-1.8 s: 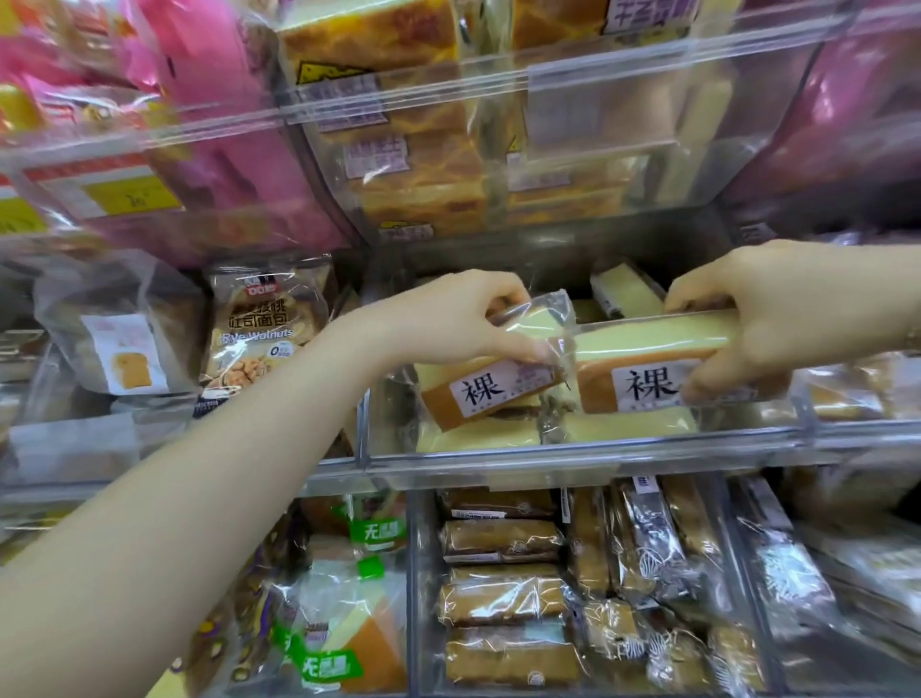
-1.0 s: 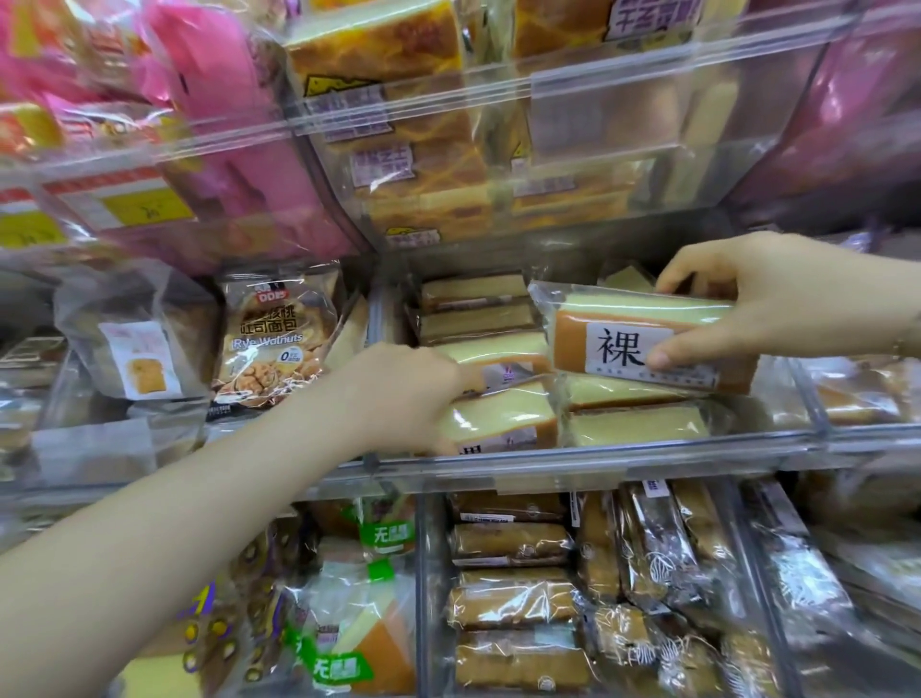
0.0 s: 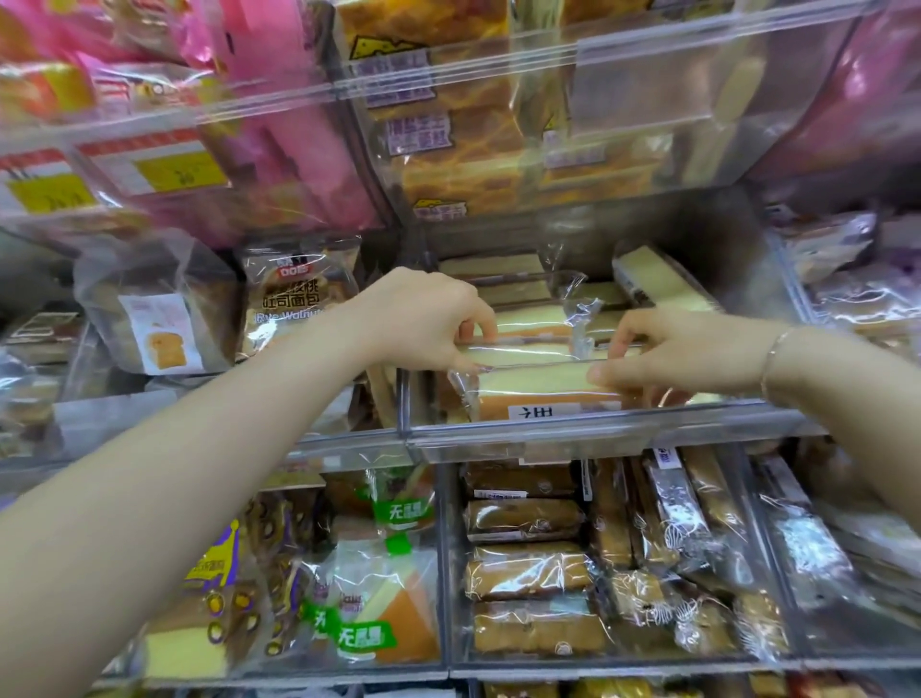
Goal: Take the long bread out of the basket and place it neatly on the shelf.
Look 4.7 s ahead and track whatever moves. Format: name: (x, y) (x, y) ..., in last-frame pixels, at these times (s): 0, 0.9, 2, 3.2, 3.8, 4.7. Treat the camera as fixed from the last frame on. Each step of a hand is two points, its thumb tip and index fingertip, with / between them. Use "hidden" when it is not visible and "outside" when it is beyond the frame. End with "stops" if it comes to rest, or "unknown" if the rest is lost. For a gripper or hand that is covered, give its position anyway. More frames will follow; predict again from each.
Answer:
wrapped long yellow bread: (554, 391) (514, 405) stops
wrapped long yellow bread: (665, 288) (665, 288) (665, 288) (670, 288) (707, 287) (811, 244)
wrapped long yellow bread: (524, 322) (506, 325) (504, 317) (529, 305) stops
left hand: (487, 366)/(496, 336) (481, 410)/(488, 340) (441, 302)/(464, 300) (504, 296)/(502, 263) (590, 284)/(572, 253) (654, 284)/(637, 302)
right hand: (578, 374)/(604, 363) (549, 406)/(563, 388) (541, 316)/(548, 321) (573, 265)/(576, 265) (662, 310)/(642, 234) (789, 157)/(709, 253)

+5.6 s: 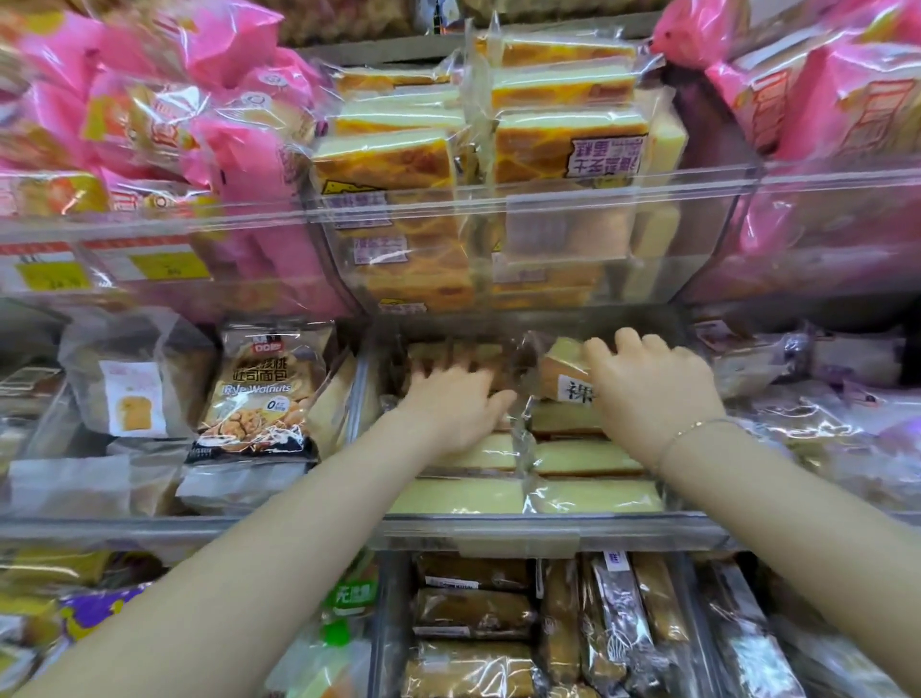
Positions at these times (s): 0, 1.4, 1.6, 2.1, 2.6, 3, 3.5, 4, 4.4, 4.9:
left hand: (513, 390)/(498, 361) (541, 370)/(559, 342) (612, 364)/(610, 353) outside outside outside outside outside outside outside
right hand: (613, 382)/(598, 355) (603, 373)/(598, 327) (629, 381)/(613, 340) unknown

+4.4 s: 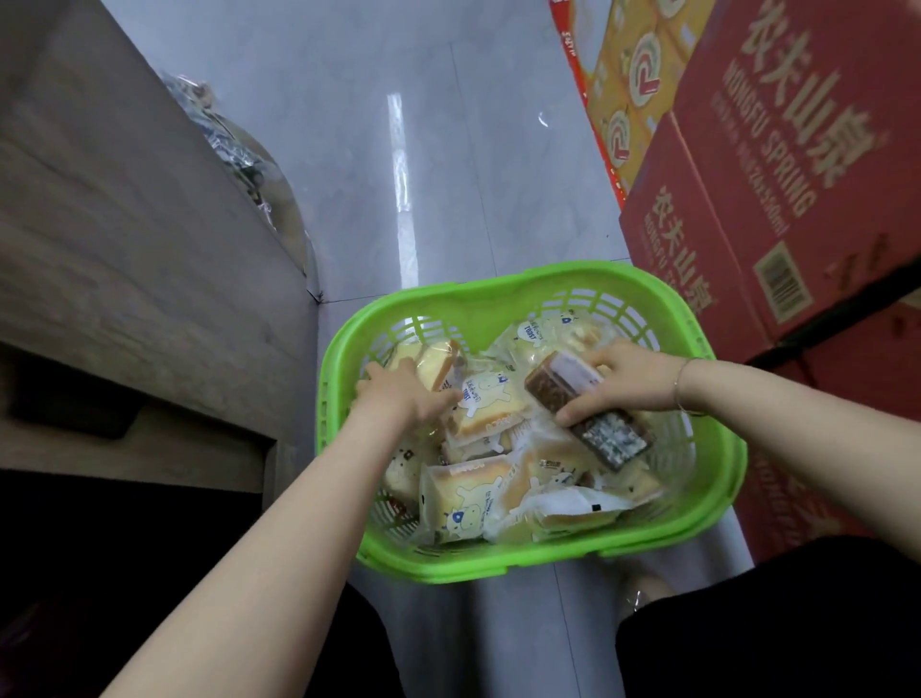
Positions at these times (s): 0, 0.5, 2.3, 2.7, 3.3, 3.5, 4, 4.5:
wrapped long yellow bread: (587, 410) (561, 343) hidden hidden hidden hidden hidden hidden
wrapped long yellow bread: (583, 360) (546, 381) hidden hidden hidden hidden hidden hidden
left hand: (461, 392)/(406, 362) (459, 411)/(423, 362) unknown
right hand: (552, 419)/(564, 394) (530, 331)/(521, 342) unknown

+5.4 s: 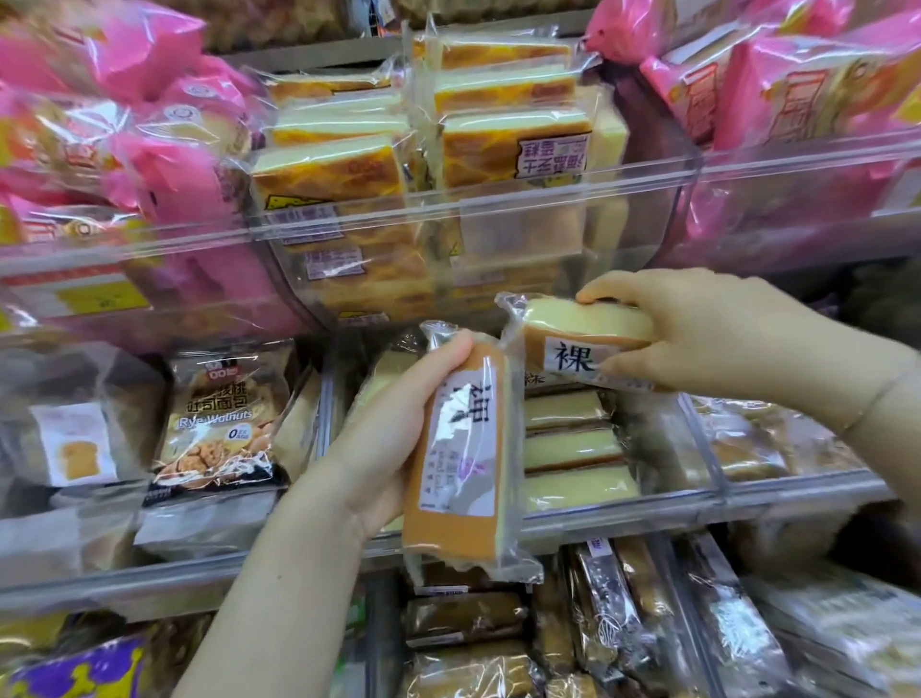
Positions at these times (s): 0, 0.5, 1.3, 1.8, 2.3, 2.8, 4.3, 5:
wrapped long yellow bread: (481, 455) (481, 455) (459, 438) (435, 418) (451, 439) (515, 434) (572, 462) (565, 460)
wrapped long yellow bread: (590, 343) (542, 349) stops
wrapped long yellow bread: (460, 449) (417, 438) (620, 344) (562, 413) (562, 424) (561, 405) stops
left hand: (476, 332)/(506, 366) (384, 342)/(442, 367) (498, 386)/(467, 315) (450, 406)/(441, 349) (470, 440)/(474, 372) (518, 442)/(539, 361) (581, 488)/(549, 364) (574, 491)/(536, 368)
right hand: (597, 360)/(570, 293) (571, 390)/(559, 367) (624, 382)/(610, 305) (578, 404)/(536, 368) (580, 410)/(543, 368) (544, 399)/(511, 326) (580, 471)/(556, 363) (586, 489)/(542, 359)

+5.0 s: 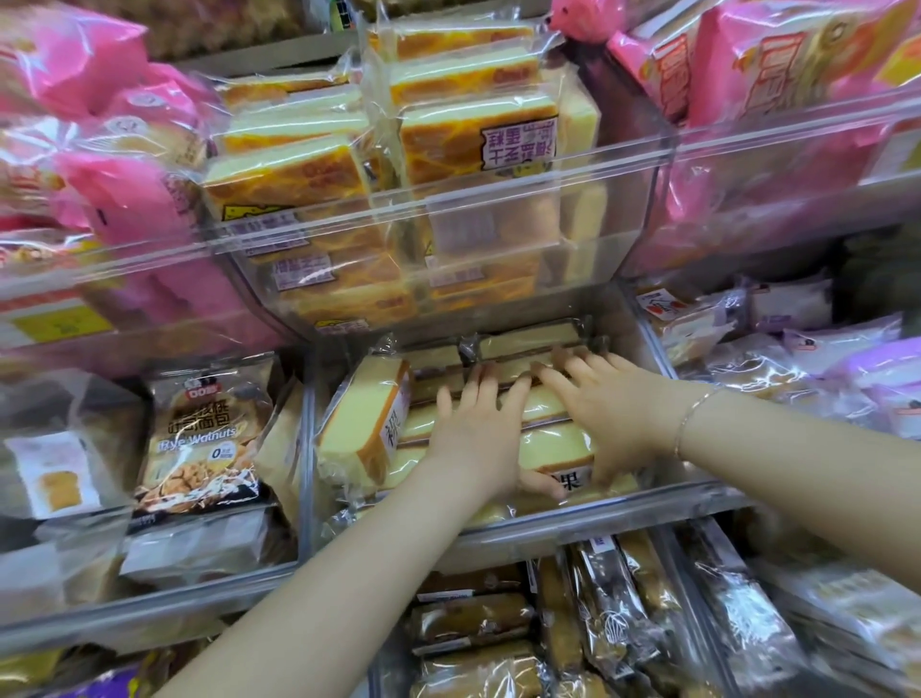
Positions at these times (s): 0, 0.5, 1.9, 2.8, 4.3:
wrapped long yellow bread: (558, 458) (571, 479) (571, 479) (547, 439) (568, 439)
wrapped long yellow bread: (363, 420) (363, 420) (541, 422) (593, 463) (584, 483)
left hand: (570, 488)/(525, 365) (512, 401)/(473, 311) (531, 440)/(512, 379) (546, 454)/(565, 429) (557, 505)/(566, 477)
right hand: (583, 485)/(531, 354) (508, 440)/(502, 334) (572, 452)/(526, 325) (609, 477)/(547, 449) (625, 432)/(614, 444)

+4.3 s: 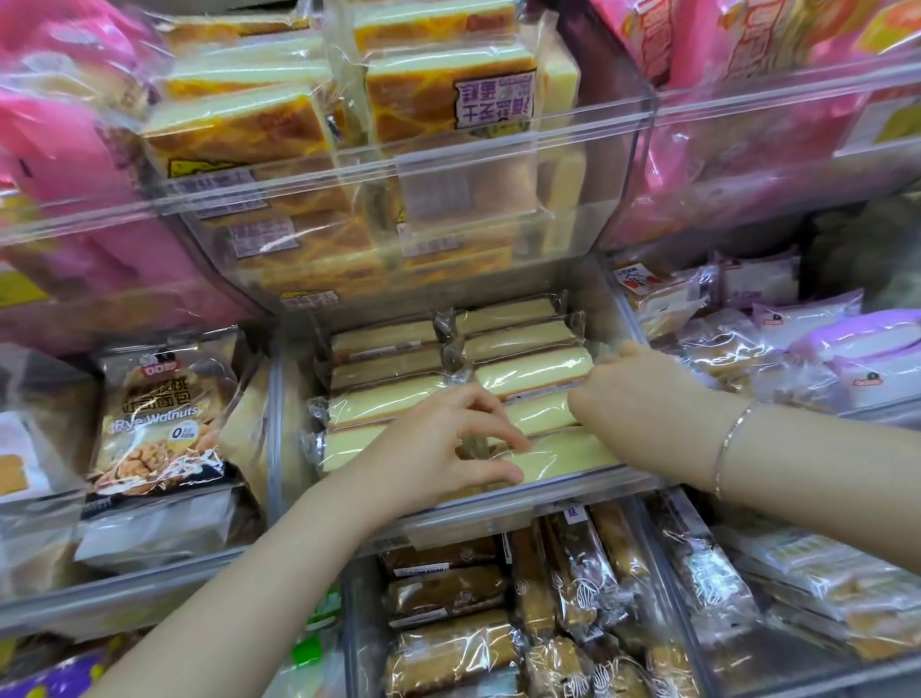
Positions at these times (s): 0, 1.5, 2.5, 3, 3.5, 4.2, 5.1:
wrapped long yellow bread: (507, 314) (507, 314) (507, 314) (507, 314) (507, 314) (507, 314) (490, 299)
left hand: (532, 478)/(541, 450) (505, 409)/(524, 378) (527, 446)/(497, 442) (483, 373)/(482, 378) (494, 367)/(492, 369) (469, 337)/(471, 338) (468, 331)/(468, 313)
right hand: (600, 405)/(588, 417) (570, 392)/(537, 375) (610, 437)/(593, 417) (598, 362)/(568, 366) (572, 339)/(563, 343) (555, 315)/(546, 322) (539, 294)/(527, 299)

